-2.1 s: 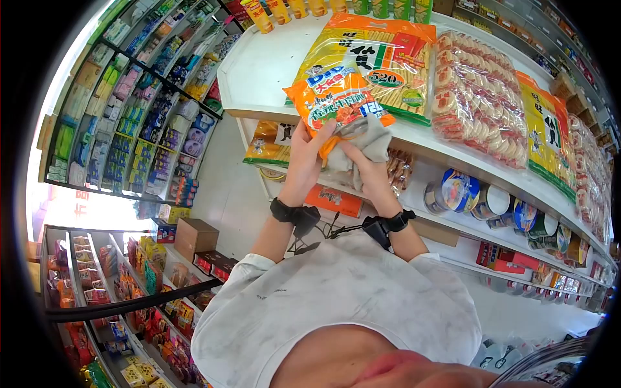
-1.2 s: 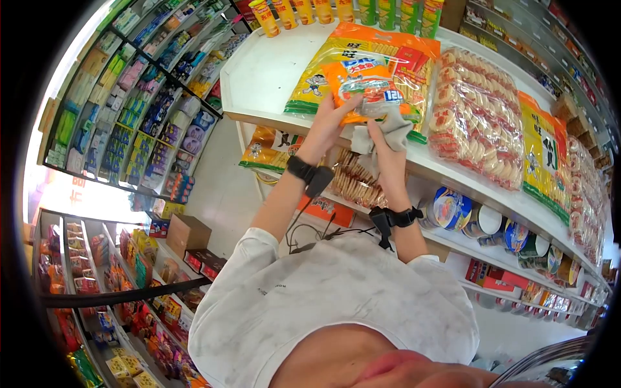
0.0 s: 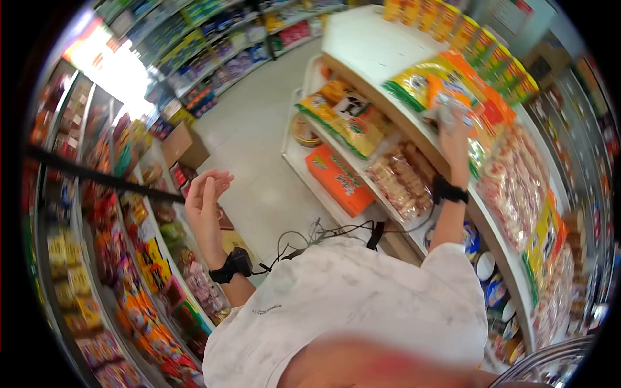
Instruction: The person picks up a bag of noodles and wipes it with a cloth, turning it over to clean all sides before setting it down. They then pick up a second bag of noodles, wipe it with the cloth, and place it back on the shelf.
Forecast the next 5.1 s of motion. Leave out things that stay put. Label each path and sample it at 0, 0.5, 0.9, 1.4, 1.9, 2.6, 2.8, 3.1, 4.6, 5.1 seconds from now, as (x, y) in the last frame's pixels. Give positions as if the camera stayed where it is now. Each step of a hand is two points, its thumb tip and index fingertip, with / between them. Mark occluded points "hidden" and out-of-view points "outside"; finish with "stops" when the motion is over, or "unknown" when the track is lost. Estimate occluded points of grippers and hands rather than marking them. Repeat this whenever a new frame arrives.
gray cloth: (446, 112) (194, 240) (168, 302) (153, 276) (157, 316) (166, 335) (166, 340) (168, 349) (124, 297) (123, 231)
orange BIG noodle bag: hidden (164, 338) (164, 338) (164, 338) (164, 338) (160, 342) (159, 343) (156, 338) (132, 294) (132, 268)
left hand: (209, 178)/(217, 170) (180, 284)/(178, 269) (164, 307)/(168, 305) (134, 311)/(135, 306) (178, 358)/(178, 349) (164, 353)/(165, 352) (164, 355)/(164, 355) (164, 358)/(166, 359) (122, 312)/(118, 295) (110, 296)/(107, 283)
right hand: (441, 120)/(454, 106) (184, 230)/(184, 215) (160, 298)/(159, 292) (143, 271)/(147, 272) (149, 314)/(154, 317) (153, 331)/(158, 333) (150, 334)/(155, 337) (149, 345)/(156, 350) (139, 302)/(117, 302) (126, 243)/(119, 236)

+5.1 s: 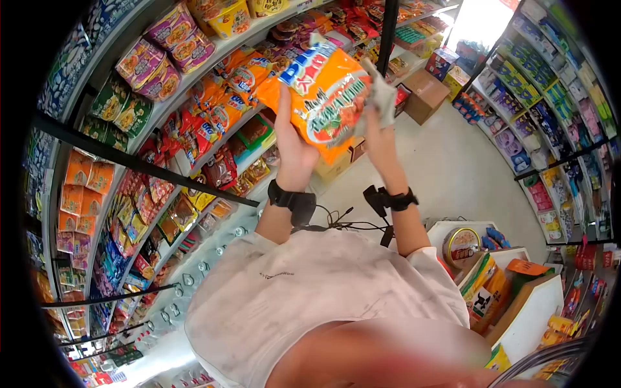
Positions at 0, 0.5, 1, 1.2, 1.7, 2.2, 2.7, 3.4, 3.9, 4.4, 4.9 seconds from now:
gray cloth: (380, 99) (373, 105) (366, 122) (376, 120) (359, 127) (375, 126) (301, 145) (300, 152) (378, 126) (314, 142) (330, 152)
orange BIG noodle bag: (320, 99) (289, 119) (315, 139) (318, 143) (310, 146) (316, 142) (296, 146) (302, 152) (298, 133) (294, 130) (307, 136)
left hand: (283, 87)/(301, 75) (251, 105)/(261, 98) (285, 122)/(295, 116) (281, 119)/(291, 111) (280, 125)/(286, 122) (267, 123)/(277, 119) (270, 121)/(275, 115) (291, 131)/(292, 121) (251, 103)/(260, 102) (252, 98)/(262, 98) (262, 103)/(273, 102)
right hand: (367, 107)/(369, 87) (374, 109)/(367, 101) (346, 116)/(355, 98) (358, 115)/(371, 99) (341, 123)/(350, 110) (354, 122)/(364, 108) (309, 140)/(318, 128) (309, 147)/(320, 130) (395, 122)/(388, 110) (311, 140)/(320, 123) (326, 143)/(335, 123)

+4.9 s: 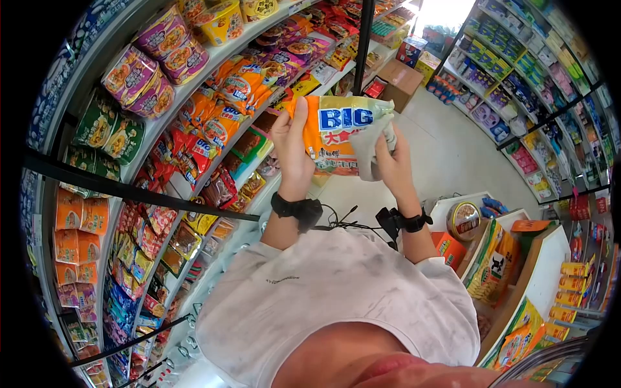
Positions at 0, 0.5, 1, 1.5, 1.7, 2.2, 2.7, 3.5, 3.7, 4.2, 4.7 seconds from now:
gray cloth: (372, 145) (386, 131) (366, 131) (372, 133) (397, 122) (383, 130) (388, 136) (398, 120) (346, 146) (309, 147) (308, 138)
orange BIG noodle bag: (338, 134) (372, 84) (342, 117) (328, 123) (326, 114) (320, 111) (318, 113) (306, 130) (316, 149) (268, 175) (263, 180)
left hand: (298, 102)/(307, 101) (343, 111)/(319, 82) (310, 111)/(342, 101) (299, 107)/(321, 100) (309, 112)/(313, 103) (311, 115)/(304, 99) (289, 111)/(294, 101) (300, 133)/(296, 114) (320, 152)/(318, 129) (269, 180)/(272, 159) (259, 174)/(269, 166)
right hand: (369, 137)/(370, 117) (380, 128)/(394, 99) (386, 103)/(379, 85) (390, 109)/(374, 113) (417, 112)/(397, 104) (381, 117)/(380, 110) (412, 116)/(393, 109) (416, 114)/(402, 105) (350, 131)/(350, 119) (308, 125)/(302, 121) (311, 127)/(310, 121)

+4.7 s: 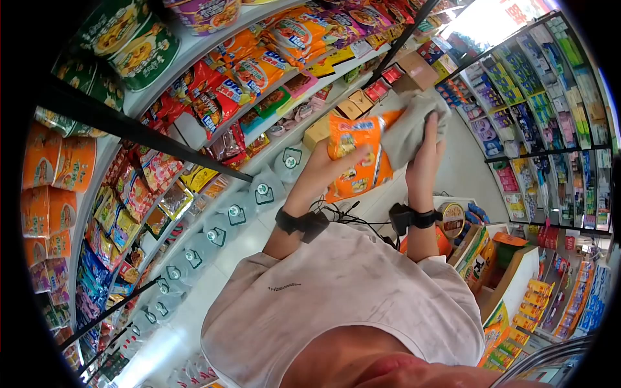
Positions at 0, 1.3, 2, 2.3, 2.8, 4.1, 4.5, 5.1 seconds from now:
gray cloth: (415, 124) (512, 210) (505, 199) (484, 172) (502, 193) (494, 337) (486, 357) (489, 356)
orange BIG noodle bag: (361, 153) (521, 191) (503, 180) (480, 152) (487, 169) (489, 330) (495, 350) (494, 345)
left hand: (366, 146)/(366, 138) (513, 198)/(511, 173) (507, 159)/(504, 169) (477, 120)/(481, 138) (483, 166)/(482, 159) (485, 327)/(489, 323) (495, 347)/(495, 343) (514, 334)/(511, 332)
right hand: (429, 117)/(419, 107) (510, 206)/(515, 198) (517, 194)/(512, 189) (488, 171)/(485, 168) (508, 189)/(503, 183) (489, 339)/(495, 342) (481, 352)/(490, 363) (480, 357)/(485, 362)

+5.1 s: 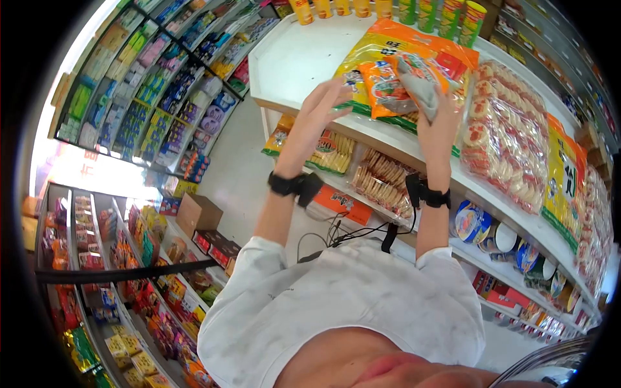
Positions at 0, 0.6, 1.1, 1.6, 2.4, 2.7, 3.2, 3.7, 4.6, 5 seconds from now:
gray cloth: (419, 85) (357, 94) (194, 321) (202, 354) (199, 364) (195, 369) (206, 378) (204, 386) (165, 345) (156, 332)
orange BIG noodle bag: (199, 372) (199, 372) (199, 372) (199, 372) (194, 374) (196, 380) outside outside (188, 358) (183, 350)
left hand: (335, 87)/(344, 81) (174, 274)/(179, 262) outside outside/(224, 384) (198, 378)/(201, 378) (200, 381)/(202, 381) outside outside (184, 372)/(185, 370) (176, 367)/(176, 363)
right hand: (426, 107)/(435, 88) (345, 94)/(360, 82) (188, 322)/(187, 314) (195, 354)/(197, 353) (188, 363)/(195, 365) (183, 372)/(188, 374) (202, 383)/(205, 380) outside (169, 351)/(165, 350) (158, 339)/(155, 336)

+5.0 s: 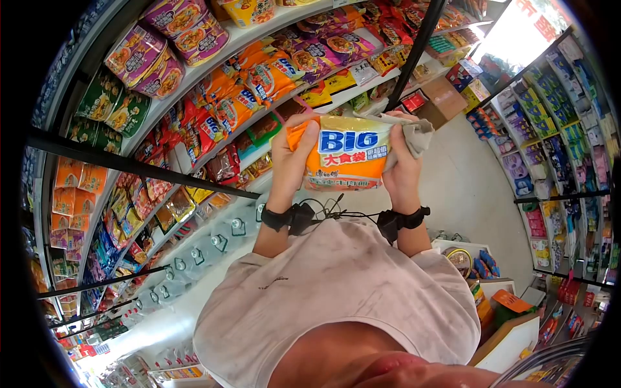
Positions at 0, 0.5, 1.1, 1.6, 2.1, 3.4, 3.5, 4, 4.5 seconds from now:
gray cloth: (412, 135) (331, 143) (365, 129) (370, 131) (382, 119) (359, 140) (363, 140) (375, 139) (419, 129)
orange BIG noodle bag: (347, 152) (319, 154) (333, 160) (331, 159) (333, 147) (338, 170) (342, 170) (365, 167) (368, 131)
left hand: (312, 122)/(320, 118) (322, 139)/(320, 128) (305, 126)/(313, 122) (295, 127)/(306, 124) (298, 129)/(304, 123) (344, 145)/(339, 144) (350, 146)/(346, 143) (366, 156)/(361, 152) (345, 108)/(350, 113)
right hand: (395, 124)/(399, 114) (325, 158)/(330, 121) (356, 134)/(361, 123) (363, 132)/(368, 122) (373, 122)/(374, 114) (350, 144)/(356, 131) (353, 143)/(358, 133) (371, 140)/(377, 129) (414, 133)/(418, 122)

